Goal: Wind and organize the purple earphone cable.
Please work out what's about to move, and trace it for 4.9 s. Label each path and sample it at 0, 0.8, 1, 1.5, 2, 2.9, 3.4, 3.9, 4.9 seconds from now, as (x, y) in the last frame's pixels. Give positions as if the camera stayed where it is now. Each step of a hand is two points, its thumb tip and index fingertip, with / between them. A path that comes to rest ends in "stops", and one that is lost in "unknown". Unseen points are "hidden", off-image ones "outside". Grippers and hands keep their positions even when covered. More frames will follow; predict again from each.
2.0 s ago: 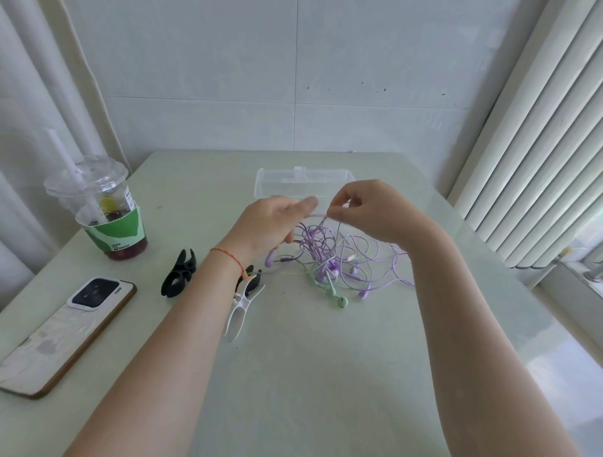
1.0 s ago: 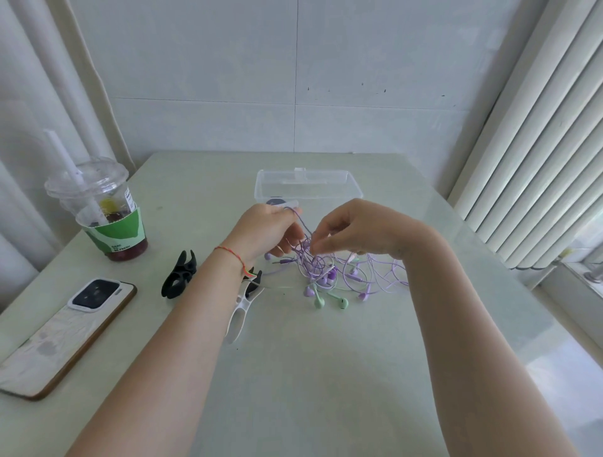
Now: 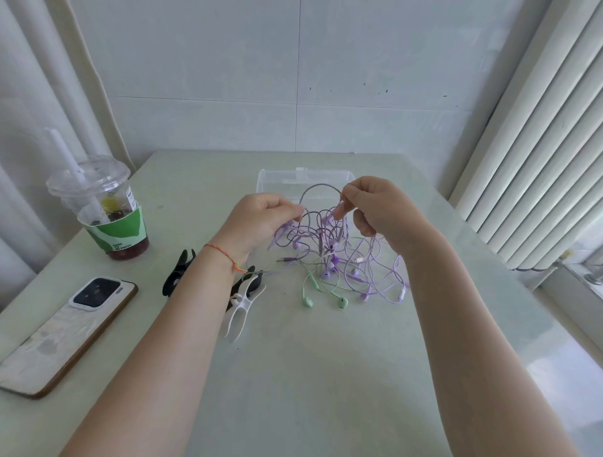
light purple earphones: (337, 226) (331, 219) (337, 206) (328, 230) (329, 233) (333, 224) (332, 222) (330, 214) (324, 241)
tangle of purple and green earphones: (321, 251) (317, 252) (318, 250) (324, 256) (319, 259) (317, 257) (316, 260) (318, 268) (317, 261)
left hand: (303, 207)/(302, 217) (287, 191)/(297, 195) (281, 180)/(300, 191) (330, 261)/(304, 220) (295, 230)/(300, 215) (297, 233)/(301, 225) (298, 229)/(302, 226) (314, 232)/(320, 233) (332, 203)/(321, 238)
right hand: (348, 192)/(344, 200) (339, 202)/(334, 215) (360, 169)/(351, 178) (328, 208)/(327, 219) (325, 207)/(325, 218) (337, 195)/(335, 205) (340, 193)/(335, 204) (339, 178)/(333, 189) (326, 216)/(325, 207)

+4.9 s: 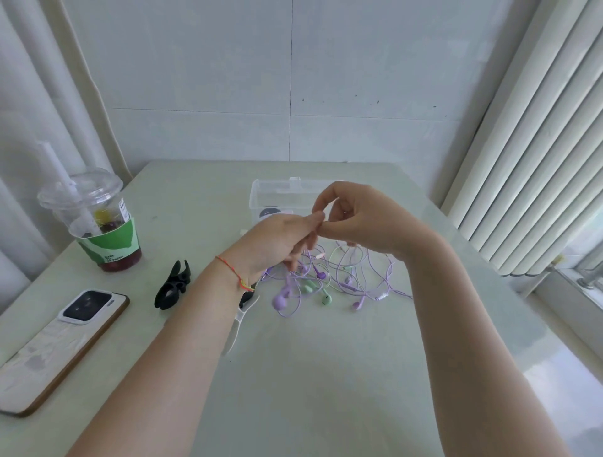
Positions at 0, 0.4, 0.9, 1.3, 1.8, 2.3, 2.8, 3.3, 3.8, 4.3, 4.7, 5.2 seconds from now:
light purple earphones: (316, 250) (320, 193) (307, 209) (312, 217) (313, 217) (317, 224) (323, 198) (311, 203) (311, 193) (299, 204) (294, 196) (314, 226)
left hand: (324, 212)/(313, 247) (277, 181)/(275, 225) (286, 197)/(283, 215) (294, 205)/(305, 203) (312, 210)/(317, 236) (303, 215)/(303, 233) (301, 213)/(304, 231) (302, 200)/(310, 216) (301, 205)/(310, 212) (280, 210)/(285, 214) (272, 198)/(277, 203) (321, 227)/(320, 237)
right hand: (317, 226)/(317, 216) (339, 197)/(339, 204) (326, 217)/(331, 216) (316, 230)/(319, 233) (321, 209)/(319, 214) (342, 204)/(319, 195) (351, 179)/(347, 184) (316, 204)/(305, 200) (327, 180)/(324, 183) (323, 199)/(319, 203) (322, 196)/(319, 199) (329, 186)/(327, 189)

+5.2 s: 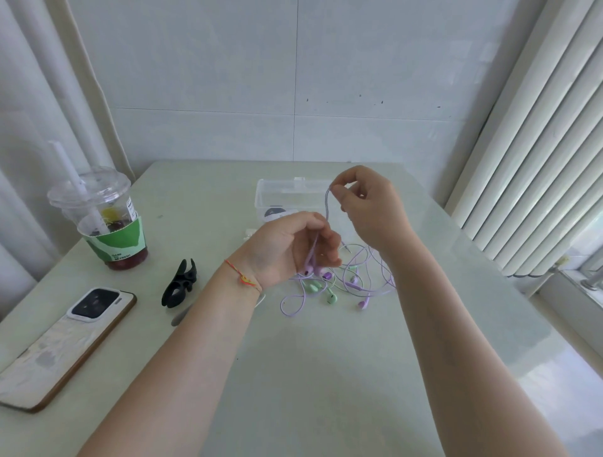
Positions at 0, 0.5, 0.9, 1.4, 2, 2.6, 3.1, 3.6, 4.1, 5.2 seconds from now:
light purple earphones: (321, 226) (328, 233) (295, 206) (295, 220) (285, 219) (306, 229) (297, 219) (305, 243) (303, 227) (307, 233)
left hand: (328, 227)/(327, 237) (334, 232)/(349, 250) (285, 180)/(302, 172) (292, 210)/(305, 202) (279, 210)/(291, 200) (318, 210)/(339, 218) (298, 203)/(309, 201) (320, 224)/(331, 241) (310, 212)/(325, 212) (314, 211)/(333, 224)
right hand: (335, 186)/(333, 190) (359, 180)/(355, 184) (313, 217)/(308, 223) (302, 225)/(308, 234) (319, 219)/(318, 225) (328, 195)/(324, 202) (307, 232)/(310, 244) (323, 213)/(317, 214) (317, 203)/(313, 205) (328, 195)/(326, 202)

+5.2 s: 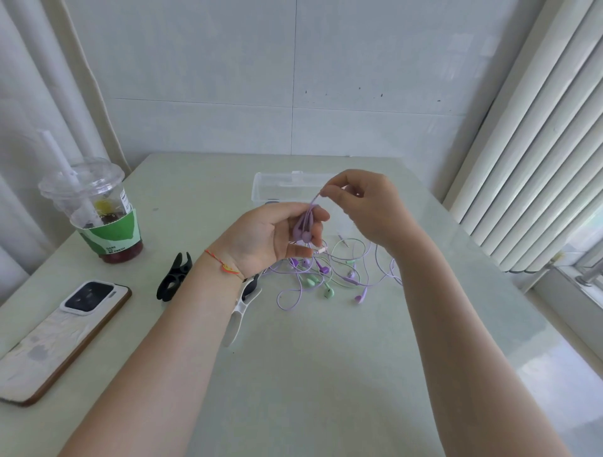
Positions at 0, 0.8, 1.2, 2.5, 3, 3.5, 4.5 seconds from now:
light purple earphones: (304, 226) (294, 217) (289, 218) (298, 214) (300, 209) (305, 235) (290, 229)
left hand: (311, 204)/(330, 218) (293, 200)/(308, 210) (289, 200)/(305, 205) (298, 196)/(310, 204) (305, 207)/(314, 204) (314, 212)/(327, 232) (303, 210)/(307, 226)
right hand: (326, 188)/(323, 195) (305, 225)/(304, 237) (306, 220)/(315, 228) (297, 231)/(304, 247) (297, 231)/(291, 238) (327, 197)/(334, 200) (319, 214)/(304, 210)

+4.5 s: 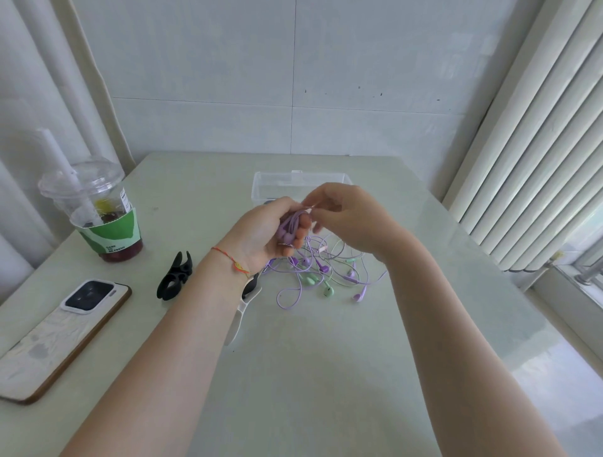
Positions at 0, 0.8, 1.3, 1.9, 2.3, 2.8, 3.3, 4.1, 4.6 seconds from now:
light purple earphones: (290, 227) (294, 216) (301, 227) (307, 214) (289, 199) (286, 198) (287, 202) (306, 228) (295, 207)
left hand: (303, 208)/(307, 224) (296, 195)/(311, 201) (312, 207)/(332, 227) (313, 197)/(338, 202) (284, 182)/(300, 177) (281, 180)/(299, 176) (281, 184)/(298, 182) (313, 205)/(331, 222) (287, 188)/(306, 186)
right hand: (319, 212)/(304, 209) (317, 221)/(313, 227) (323, 200)/(322, 203) (324, 187)/(316, 190) (302, 223)/(305, 237) (319, 227)/(318, 238) (305, 235)/(305, 246) (323, 192)/(327, 198) (304, 232)/(317, 250)

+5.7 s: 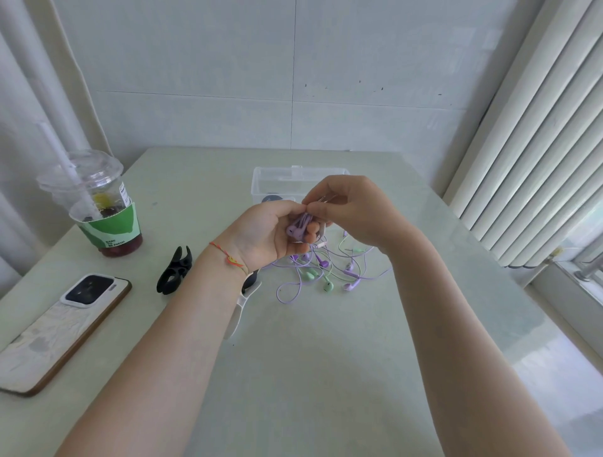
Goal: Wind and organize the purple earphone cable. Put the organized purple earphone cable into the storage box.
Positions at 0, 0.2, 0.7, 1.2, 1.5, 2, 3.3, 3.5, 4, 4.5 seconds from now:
light purple earphones: (301, 227) (301, 227) (302, 229) (315, 231) (313, 234) (304, 228) (282, 224) (281, 218) (309, 240) (312, 250)
white plastic clip: hidden hidden hidden hidden hidden hidden (225, 220) (219, 216) (290, 245) (292, 264)
left hand: (306, 209)/(319, 218) (307, 211)/(319, 219) (308, 214)/(312, 220) (313, 215)/(316, 211) (310, 218)/(314, 216) (279, 206)/(287, 212) (225, 215)/(212, 227) (219, 196)/(220, 209) (281, 241)/(277, 224) (297, 258)/(306, 242)
right hand: (313, 208)/(307, 205) (311, 210)/(308, 207) (311, 211)/(311, 209) (319, 213)/(319, 210) (316, 216)/(318, 214) (311, 214)/(314, 213) (296, 220)/(298, 221) (295, 214)/(294, 217) (319, 240)/(314, 245) (324, 243)/(319, 253)

